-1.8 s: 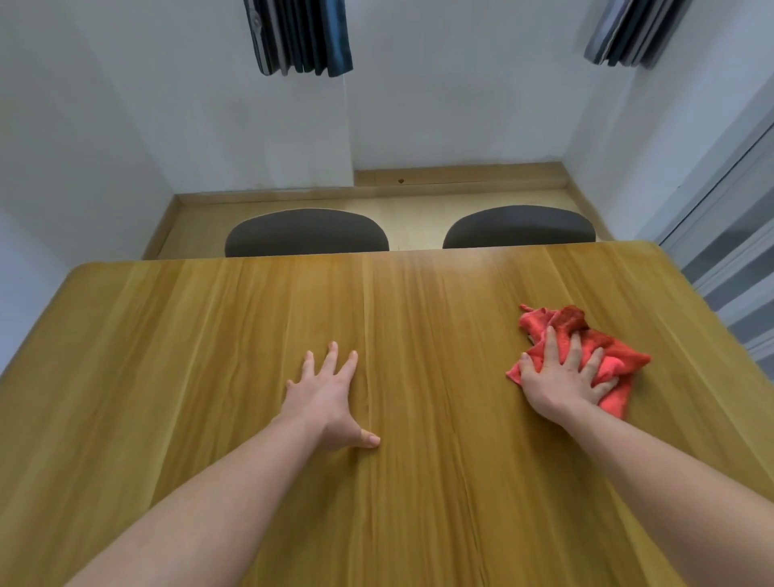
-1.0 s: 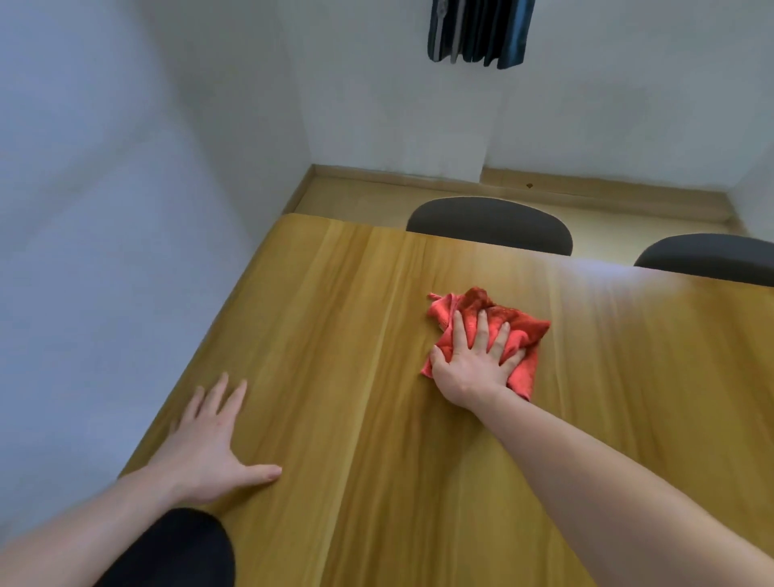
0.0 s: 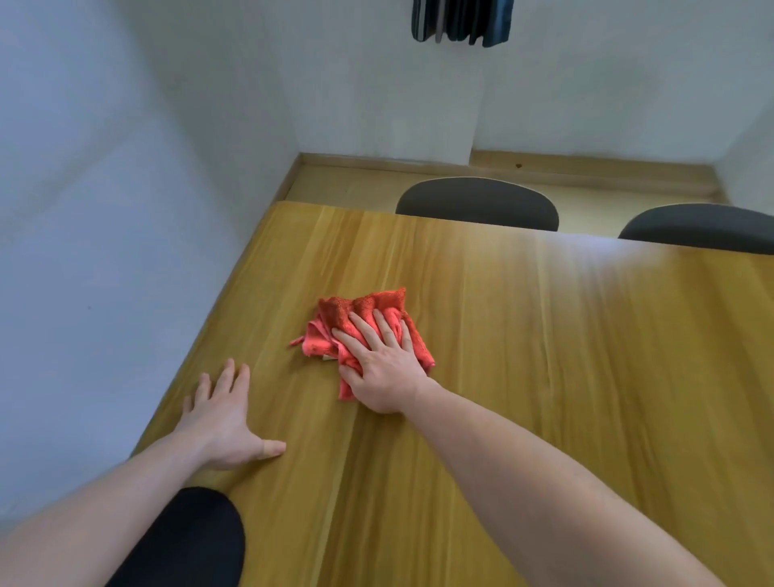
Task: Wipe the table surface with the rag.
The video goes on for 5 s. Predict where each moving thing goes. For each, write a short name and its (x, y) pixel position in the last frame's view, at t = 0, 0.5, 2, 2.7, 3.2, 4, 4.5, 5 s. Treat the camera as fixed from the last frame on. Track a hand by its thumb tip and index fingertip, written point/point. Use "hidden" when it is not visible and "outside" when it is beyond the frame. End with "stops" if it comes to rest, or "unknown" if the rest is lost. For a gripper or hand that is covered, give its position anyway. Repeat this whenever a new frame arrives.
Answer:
red rag: (369, 336) (625, 350) outside (436, 420) (273, 423) (470, 495) outside outside
left hand: (290, 440)/(243, 358) (514, 472)/(501, 380) (573, 497)/(531, 413) (238, 544)/(195, 474) (237, 552)/(192, 483) (380, 581)/(350, 493) outside/(567, 522) outside/(611, 524)
right hand: (341, 360)/(335, 325) (593, 365)/(589, 328) (693, 473)/(731, 438) (373, 436)/(400, 383) (231, 465)/(228, 407) (444, 542)/(430, 477) (772, 575)/(761, 505) outside

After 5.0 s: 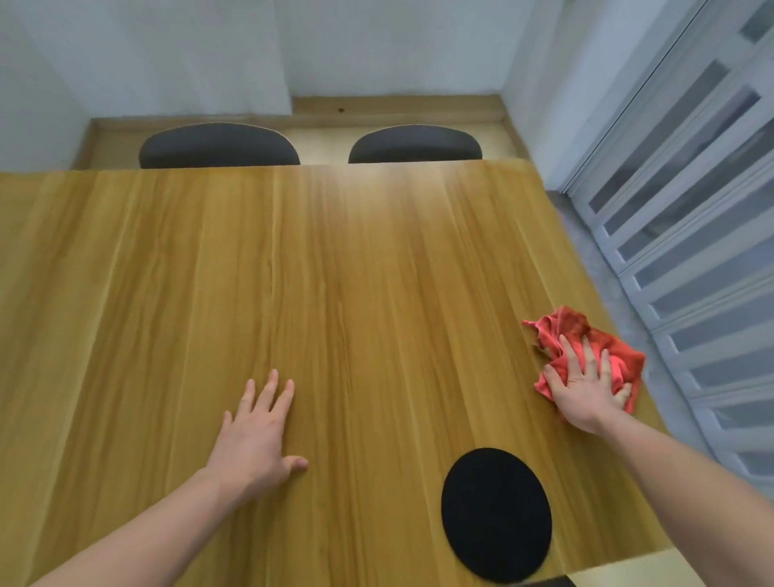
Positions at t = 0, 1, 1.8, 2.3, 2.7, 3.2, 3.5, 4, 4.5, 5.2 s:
red rag: (587, 359) (391, 394) (106, 452) outside outside outside outside outside outside (283, 565)
round black mat: (496, 514) (496, 514) (496, 514) (496, 514) (496, 514) (496, 514) (496, 514) (496, 514) (487, 508) (480, 472)
left hand: (313, 454)/(290, 372) outside outside outside outside outside outside outside outside/(48, 565) (335, 563)/(290, 508)
right hand: (544, 368)/(559, 339) (334, 413)/(365, 370) (32, 503)/(71, 430) outside outside outside outside outside outside/(460, 518) (506, 463)/(514, 447)

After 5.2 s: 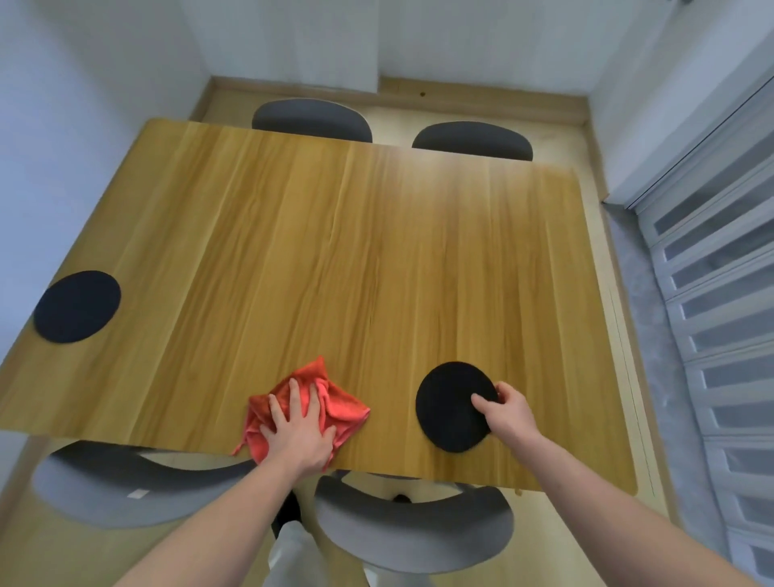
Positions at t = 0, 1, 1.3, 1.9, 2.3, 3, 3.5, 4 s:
red rag: (304, 415) (405, 424) (428, 426) (539, 403) (546, 357) (489, 304) (462, 411) (592, 449)
round black mat: (457, 407) (449, 314) (449, 314) (449, 314) (450, 313) (352, 279) (363, 293) (433, 351)
left hand: (337, 424)/(314, 384) (362, 405)/(381, 379) (323, 426)/(338, 395) (403, 378)/(404, 347) (443, 321)/(416, 292) (341, 277)/(346, 266) (355, 294)/(356, 279) (428, 348)/(430, 335)
right hand: (472, 393)/(484, 389) (415, 436)/(414, 388) (427, 448)/(429, 397) (519, 410)/(549, 380) (522, 349)/(553, 329) (467, 307)/(489, 280) (460, 432)/(453, 390) (562, 461)/(599, 434)

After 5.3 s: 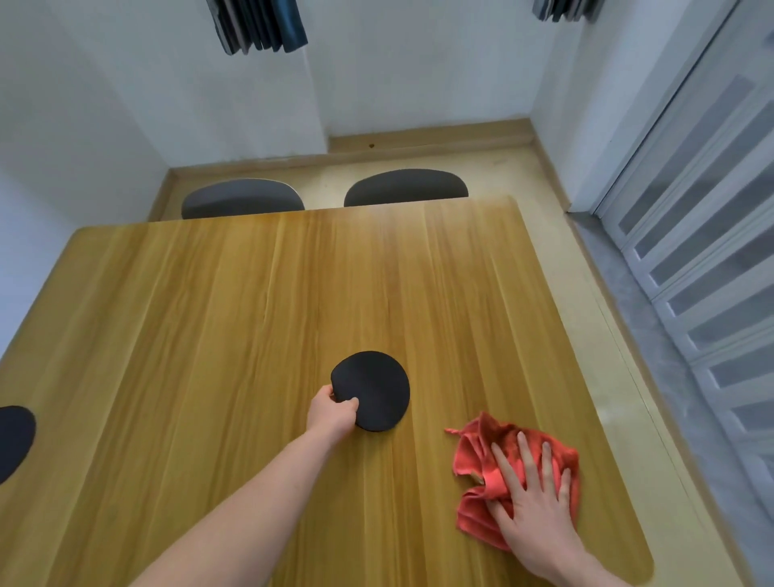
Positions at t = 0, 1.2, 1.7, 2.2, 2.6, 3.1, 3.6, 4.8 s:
red rag: (514, 477) (216, 510) (50, 537) (90, 477) (111, 391) (134, 381) (159, 483) (532, 508)
left hand: (352, 397)/(339, 385) outside outside outside outside outside outside (195, 530)/(207, 489)
right hand: (485, 501)/(495, 445) (171, 523)/(221, 470) (6, 580)/(28, 511) (77, 499)/(90, 448) (80, 406)/(106, 366) (107, 411)/(141, 363) (140, 523)/(163, 452) (496, 523)/(556, 485)

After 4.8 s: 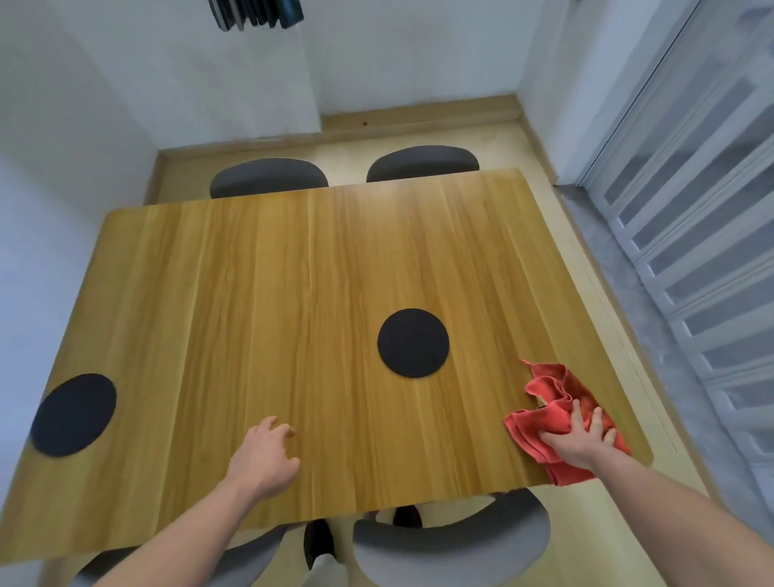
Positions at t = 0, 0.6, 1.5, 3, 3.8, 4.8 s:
red rag: (560, 420) (414, 444) (19, 488) (236, 437) (490, 456) (431, 403)
round black mat: (74, 414) (74, 414) (74, 414) (101, 385) (200, 374) (258, 329)
left hand: (296, 453)/(295, 424) (207, 478)/(208, 450) (30, 473)/(25, 449) (67, 417)/(75, 400) (174, 405)/(177, 385) (233, 361)/(240, 335)
right hand: (533, 433)/(577, 402) (396, 452)/(438, 424) (131, 536)/(114, 493) (286, 473)/(294, 421) (486, 450)/(510, 419) (393, 398)/(406, 363)

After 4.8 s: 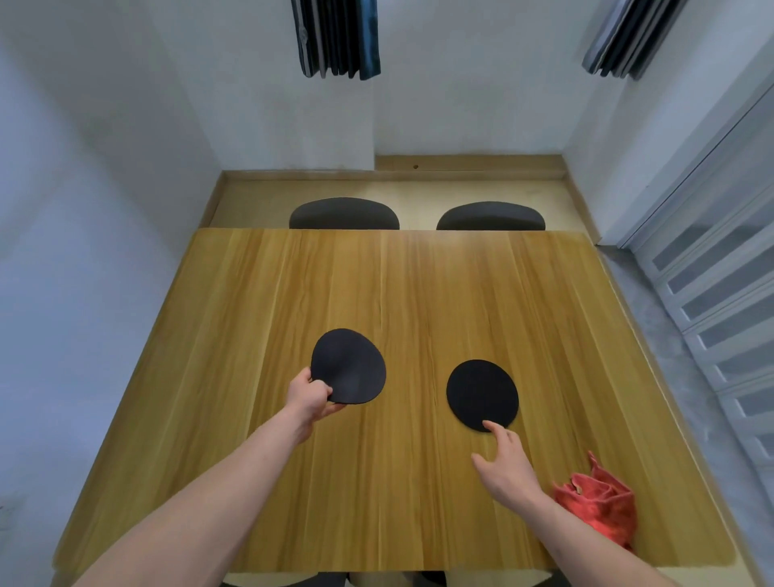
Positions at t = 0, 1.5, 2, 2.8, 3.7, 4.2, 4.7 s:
red rag: (597, 506) (597, 506) (597, 506) (597, 506) (597, 506) (611, 528) (664, 545)
round black mat: (348, 366) (373, 363) (373, 363) hidden hidden hidden hidden
round black mat: (483, 395) (469, 388) (386, 342) (376, 358) stops
left hand: (324, 395)/(330, 369) (307, 451)/(330, 402) (304, 449)/(329, 401) (304, 455)/(329, 403) (300, 458)/(327, 407) (382, 464)/(395, 431) (391, 531)/(402, 495)
right hand: (474, 453)/(485, 418) (489, 399)/(497, 396) (405, 345)/(410, 338) (403, 375)/(403, 357) (427, 406)/(436, 381) (584, 552)/(604, 507) (637, 541)/(656, 511)

